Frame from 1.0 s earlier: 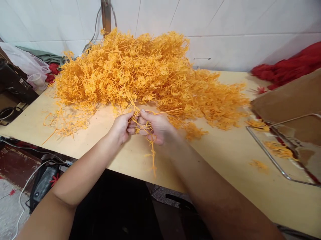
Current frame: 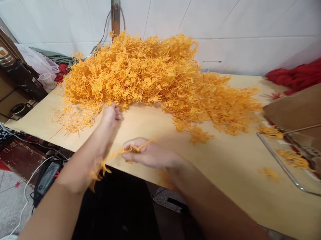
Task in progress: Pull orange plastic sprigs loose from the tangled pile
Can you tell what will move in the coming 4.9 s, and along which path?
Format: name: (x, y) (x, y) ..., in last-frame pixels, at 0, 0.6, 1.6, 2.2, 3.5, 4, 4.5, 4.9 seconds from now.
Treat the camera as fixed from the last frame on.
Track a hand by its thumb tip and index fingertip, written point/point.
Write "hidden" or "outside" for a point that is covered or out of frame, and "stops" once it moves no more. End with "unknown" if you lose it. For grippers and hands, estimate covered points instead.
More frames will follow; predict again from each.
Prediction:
orange plastic branching stem: (129, 151) (160, 121) (172, 116) (155, 121) (161, 122) (163, 119) (159, 118) (160, 117)
small bunch of orange plastic sprigs: (119, 110) (143, 123) (148, 143) (147, 117) (150, 128) (142, 132) (151, 135) (151, 131)
left hand: (124, 103)/(120, 108) (137, 124)/(145, 119) (146, 143)/(147, 147) (151, 117)/(146, 120) (155, 132)/(149, 135) (139, 132)/(139, 130) (147, 138)/(145, 132) (157, 138)/(148, 134)
right hand: (122, 148)/(127, 150) (153, 107)/(156, 116) (162, 104)/(168, 111) (151, 111)/(151, 112) (159, 109)/(161, 111) (161, 102)/(163, 109) (158, 108)/(158, 110) (159, 108)/(158, 110)

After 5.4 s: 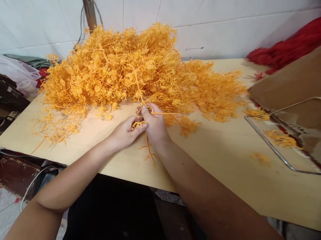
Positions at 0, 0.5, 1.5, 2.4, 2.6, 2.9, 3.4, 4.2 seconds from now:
orange plastic branching stem: (144, 116) (149, 115) (150, 118) (307, 175) (249, 185) (185, 172) (126, 165) (66, 168)
small bunch of orange plastic sprigs: (137, 125) (138, 129) (135, 165) (222, 113) (230, 112) hidden hidden hidden
left hand: (146, 125)/(142, 127) (144, 131)/(141, 137) (147, 185)/(138, 187) (232, 119)/(206, 111) (225, 117)/(228, 114) (183, 148)/(200, 161) (84, 164)/(93, 169) (59, 167)/(64, 164)
right hand: (142, 106)/(141, 111) (143, 102)/(145, 108) (144, 100)/(146, 108) outside/(263, 182) (273, 206)/(217, 184) (194, 181)/(176, 177) (125, 188)/(123, 176) (133, 200)/(126, 198)

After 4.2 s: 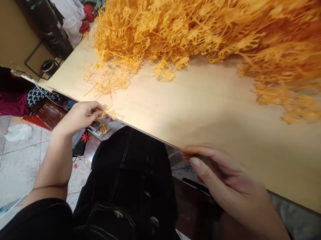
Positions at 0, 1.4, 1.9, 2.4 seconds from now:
orange plastic branching stem: (104, 119) (57, 113) (91, 119) hidden
left hand: (101, 114)/(103, 114) (54, 105)/(55, 109) (74, 109)/(75, 111) (89, 112)/(94, 110)

